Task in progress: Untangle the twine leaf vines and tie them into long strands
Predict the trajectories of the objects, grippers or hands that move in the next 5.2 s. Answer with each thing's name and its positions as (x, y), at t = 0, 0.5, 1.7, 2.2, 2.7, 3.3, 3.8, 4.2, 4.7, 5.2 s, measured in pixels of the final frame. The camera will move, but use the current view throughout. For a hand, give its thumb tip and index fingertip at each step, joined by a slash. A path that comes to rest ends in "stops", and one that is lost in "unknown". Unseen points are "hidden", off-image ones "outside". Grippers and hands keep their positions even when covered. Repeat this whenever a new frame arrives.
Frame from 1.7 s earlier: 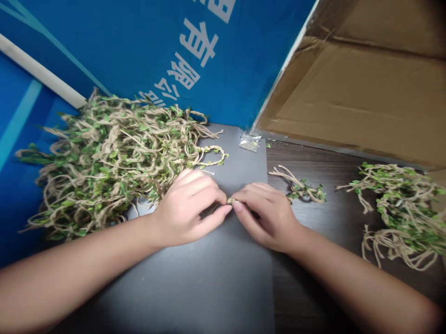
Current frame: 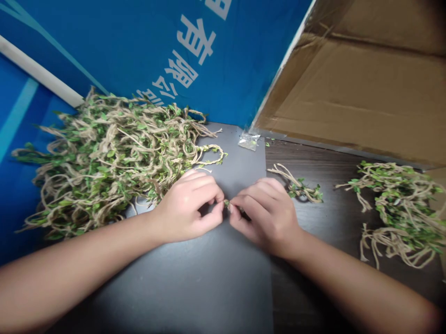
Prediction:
left hand: (221, 203)/(218, 207) (221, 202)/(219, 207) (218, 200)/(217, 207) (218, 201)/(217, 206) (218, 199)/(217, 206) (217, 198)/(216, 205) (214, 193)/(213, 201) (213, 193)/(214, 199) (214, 194)/(215, 201) (215, 197)/(215, 203)
right hand: (232, 206)/(234, 208) (230, 205)/(232, 207) (231, 205)/(233, 209) (229, 212)/(229, 206) (231, 208)/(234, 210) (231, 211)/(232, 204) (233, 204)/(231, 202) (239, 200)/(225, 190) (236, 203)/(227, 200) (248, 193)/(243, 191)

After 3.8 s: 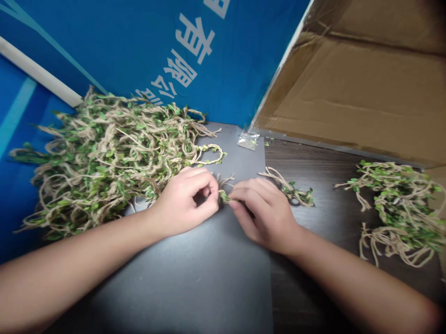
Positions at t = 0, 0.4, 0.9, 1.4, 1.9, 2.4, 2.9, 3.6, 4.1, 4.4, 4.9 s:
twine leaf vine strand: (225, 198) (227, 197) (227, 199) (233, 198) (234, 204) (232, 197) (230, 193) (228, 197) stops
left hand: (213, 193)/(212, 201) (213, 193)/(213, 199) (213, 193)/(214, 200) (215, 197)/(214, 203) (216, 198)/(217, 205) (217, 197)/(218, 201) (222, 197)/(217, 202) (192, 161)/(184, 189) (225, 230)/(227, 225) (223, 210)/(224, 208) (223, 209)/(223, 206)
right hand: (233, 204)/(230, 201) (239, 199)/(224, 189) (235, 203)/(227, 199) (247, 193)/(242, 190) (249, 194)/(254, 175) (228, 203)/(230, 197) (239, 198)/(229, 198) (233, 204)/(236, 210) (231, 210)/(242, 221) stops

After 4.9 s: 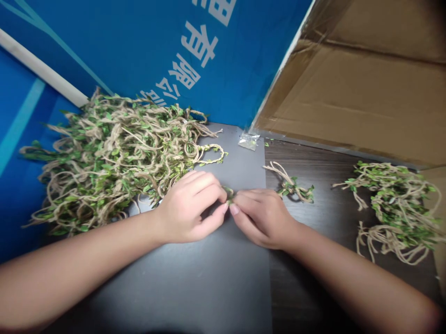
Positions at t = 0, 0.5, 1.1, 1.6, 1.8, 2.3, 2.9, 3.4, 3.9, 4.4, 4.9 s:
left hand: (225, 206)/(224, 203) (224, 206)/(224, 210) (222, 203)/(219, 207) (221, 203)/(220, 207) (221, 201)/(219, 207) (220, 202)/(218, 207) (222, 201)/(220, 207) (220, 200)/(218, 206) (218, 198)/(218, 205) stops
right hand: (232, 209)/(243, 220) (234, 209)/(234, 208) (229, 209)/(231, 210) (231, 208)/(232, 210) (231, 207)/(231, 206) (229, 207)/(231, 208) (233, 205)/(234, 206) (229, 205)/(229, 203) (234, 202)/(234, 203) (233, 202)/(230, 200) (233, 202)/(228, 198)

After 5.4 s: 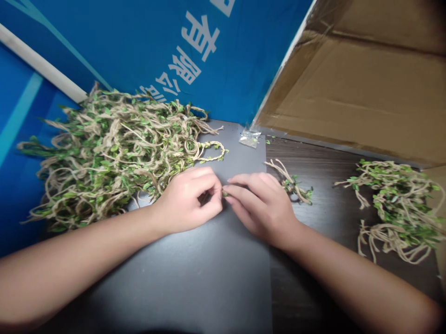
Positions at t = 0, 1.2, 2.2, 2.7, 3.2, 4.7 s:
twine leaf vine strand: (224, 193) (227, 188) (233, 188) (233, 191) (234, 191) (230, 187)
left hand: (218, 193)/(217, 201) (217, 192)/(216, 199) (218, 193)/(217, 200) (218, 194)/(216, 202) (218, 191)/(218, 197) (226, 198)/(226, 196)
right hand: (233, 199)/(227, 191) (234, 195)/(228, 189) (245, 187)/(235, 166) (241, 189)/(255, 144) (228, 205)/(228, 192) (235, 197)/(232, 196)

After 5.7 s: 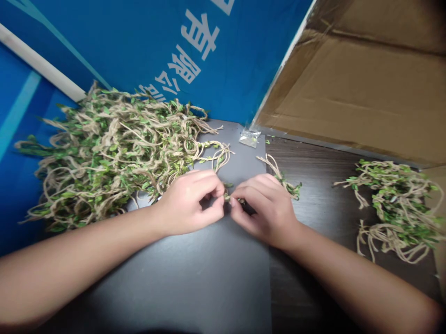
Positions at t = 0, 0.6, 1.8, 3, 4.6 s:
left hand: (220, 198)/(219, 202) (219, 196)/(218, 201) (218, 195)/(217, 200) (217, 194)/(216, 199) (216, 185)/(213, 189)
right hand: (234, 200)/(235, 203) (231, 200)/(231, 198) (233, 199)/(228, 191) (231, 203)/(227, 199) unknown

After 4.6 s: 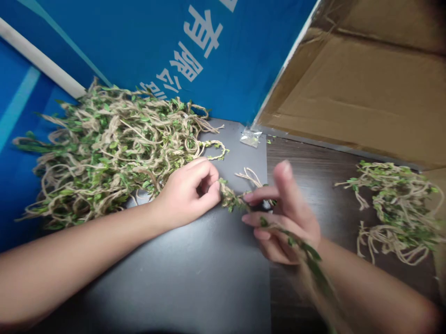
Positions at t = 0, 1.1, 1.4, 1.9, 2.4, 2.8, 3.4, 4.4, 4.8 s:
twine leaf vine strand: (233, 199) (225, 192) (227, 182) (233, 175) (232, 181) (231, 181) (228, 187) (227, 192) (227, 195)
left hand: (216, 185)/(214, 188) (216, 194)/(216, 196) (218, 186)/(222, 185) (194, 154)/(189, 157) (189, 150)/(182, 132) (205, 182)/(206, 166) (226, 195)/(221, 195) (223, 193)/(218, 199) (220, 191)/(216, 197)

